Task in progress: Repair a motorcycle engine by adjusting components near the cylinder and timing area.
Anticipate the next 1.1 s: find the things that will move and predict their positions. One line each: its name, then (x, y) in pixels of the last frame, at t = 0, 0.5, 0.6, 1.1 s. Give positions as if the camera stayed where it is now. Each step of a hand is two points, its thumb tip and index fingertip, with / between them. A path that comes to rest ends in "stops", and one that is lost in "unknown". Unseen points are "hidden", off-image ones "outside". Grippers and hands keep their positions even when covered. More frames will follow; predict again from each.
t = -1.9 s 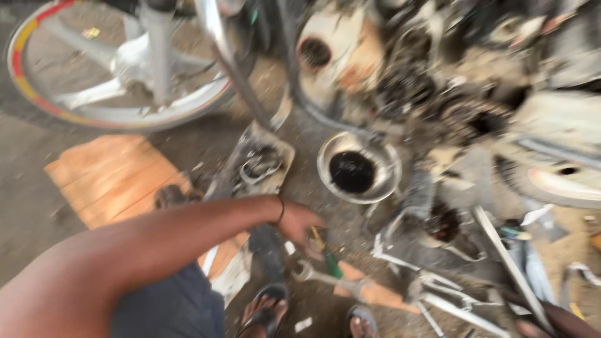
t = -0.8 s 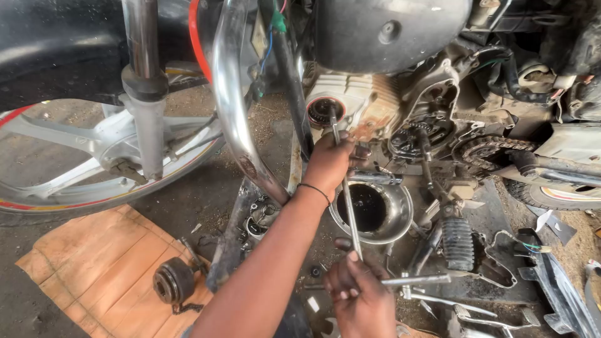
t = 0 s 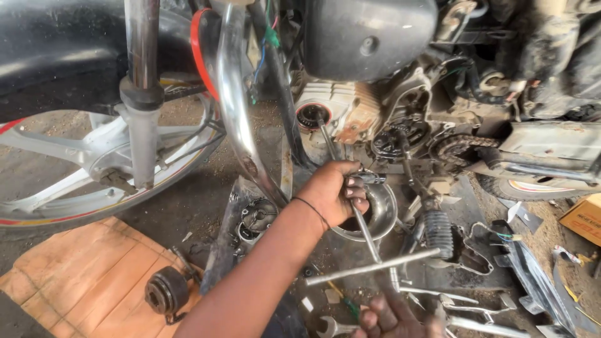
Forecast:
steel T-handle socket wrench: (355, 207) (345, 193) (349, 195) (344, 198)
left hand: (358, 163)/(350, 172) (346, 151)/(346, 157) (345, 149)/(345, 155) (339, 145)/(340, 150)
right hand: (379, 289)/(414, 254) (362, 333)/(370, 310) (354, 324)/(362, 301) (355, 327)/(376, 268)

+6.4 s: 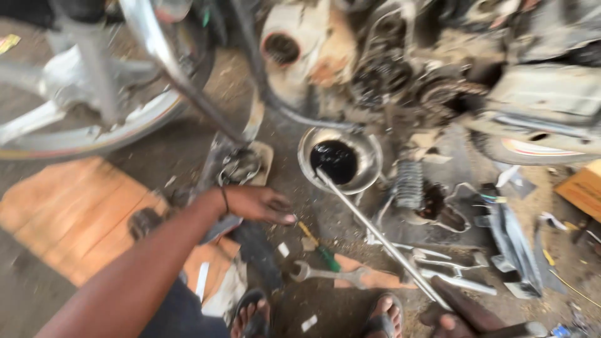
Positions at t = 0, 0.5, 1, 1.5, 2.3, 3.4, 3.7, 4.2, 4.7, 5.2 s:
steel T-handle socket wrench: (390, 246) (309, 176) (289, 147) (290, 133) (293, 138) (305, 146) (308, 146) (314, 148) stops
left hand: (289, 221)/(286, 205) (302, 114)/(308, 111) (293, 100)/(303, 94) (306, 104)/(304, 107) (303, 102)/(301, 104) (297, 79)/(298, 87) (292, 79)/(296, 79) (294, 82)/(276, 62) (294, 79)/(285, 61) (295, 80)/(283, 63)
right hand: (445, 316)/(444, 289) (316, 224)/(305, 212) (286, 186)/(277, 173) (295, 239)/(296, 223) (313, 258)/(305, 247) (331, 248)/(316, 236) (322, 251)/(330, 230) (373, 234)/(358, 193) (326, 248)/(353, 226) (320, 217)/(306, 183)

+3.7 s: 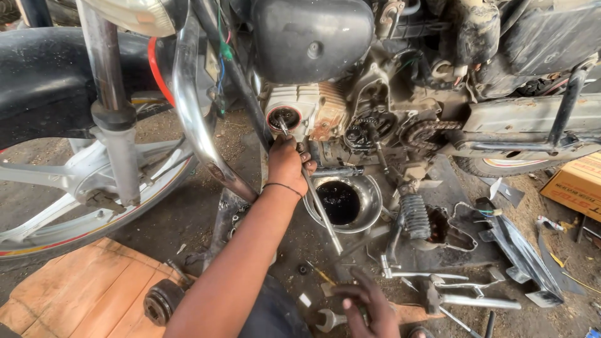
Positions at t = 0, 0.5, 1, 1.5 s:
left hand: (290, 137)/(294, 137) (294, 140)/(272, 123) (291, 136)/(280, 121) (293, 138)/(279, 123)
right hand: (348, 298)/(351, 275) (404, 279)/(374, 236) (355, 296)/(375, 268) (345, 267)/(326, 236)

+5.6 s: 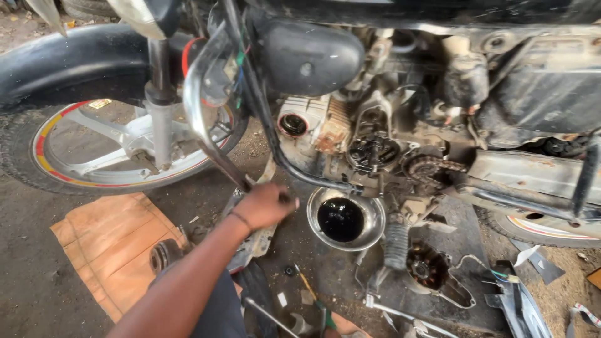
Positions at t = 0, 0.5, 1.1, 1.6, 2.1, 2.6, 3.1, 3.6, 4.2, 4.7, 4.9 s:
left hand: (296, 195)/(284, 195) (217, 152)/(223, 151) (259, 120)/(271, 119) (256, 110)/(278, 118) (256, 114)/(289, 129) (252, 115)/(290, 134) (256, 114)/(290, 137) (277, 129)/(268, 117) (284, 129)/(272, 113) (285, 130)/(275, 115) (286, 127)/(275, 117)

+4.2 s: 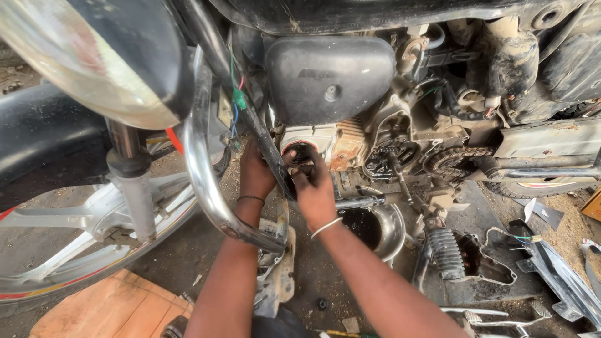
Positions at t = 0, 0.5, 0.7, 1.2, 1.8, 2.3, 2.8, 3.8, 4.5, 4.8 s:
green-handled screwdriver with yellow shaft: (355, 334) (355, 334) (355, 334) (355, 334) (355, 334) (351, 320) (336, 210) (332, 185) (314, 197) (335, 185)
left hand: (295, 153)/(272, 138) (298, 154)/(277, 139) (298, 150)/(277, 141) (297, 144)/(273, 134) (301, 150)/(276, 132) (306, 149)/(257, 124) (310, 155)/(274, 127) (310, 156)/(270, 126) (310, 154)/(272, 125) (307, 159)/(275, 128)
right hand: (297, 176)/(305, 150) (307, 179)/(313, 142) (309, 180)/(313, 140) (311, 189)/(308, 142) (330, 226)/(319, 200) (367, 335)/(363, 317) (340, 226)/(335, 217) (329, 192)/(339, 197) (306, 187)/(303, 200) (318, 187)/(326, 197)

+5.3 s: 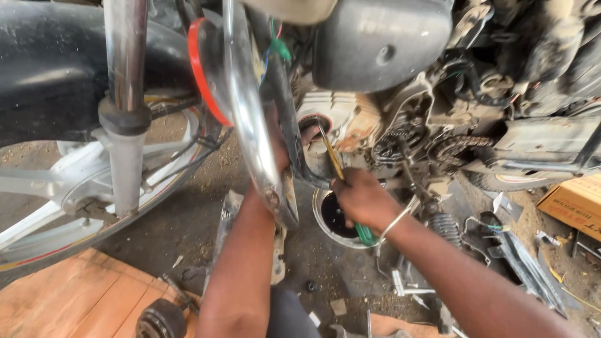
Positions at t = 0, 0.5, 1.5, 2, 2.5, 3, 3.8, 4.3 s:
green-handled screwdriver with yellow shaft: (342, 180) (340, 181) (347, 174) (369, 172) (382, 141) (375, 135) (353, 185) (325, 191)
left hand: (319, 131)/(290, 100) (313, 122)/(291, 99) (311, 132)/(291, 105) (313, 140)/(292, 121) (307, 143)/(292, 130) (307, 143)/(291, 136) (310, 136)/(294, 130) (315, 139)/(300, 117)
right hand: (332, 180)/(336, 192) (332, 185)/(335, 197) (338, 175)/(343, 187) (356, 172)/(358, 181) (373, 148)/(383, 158) (398, 162)/(395, 147) (335, 184)/(340, 197) (313, 187)/(311, 195)

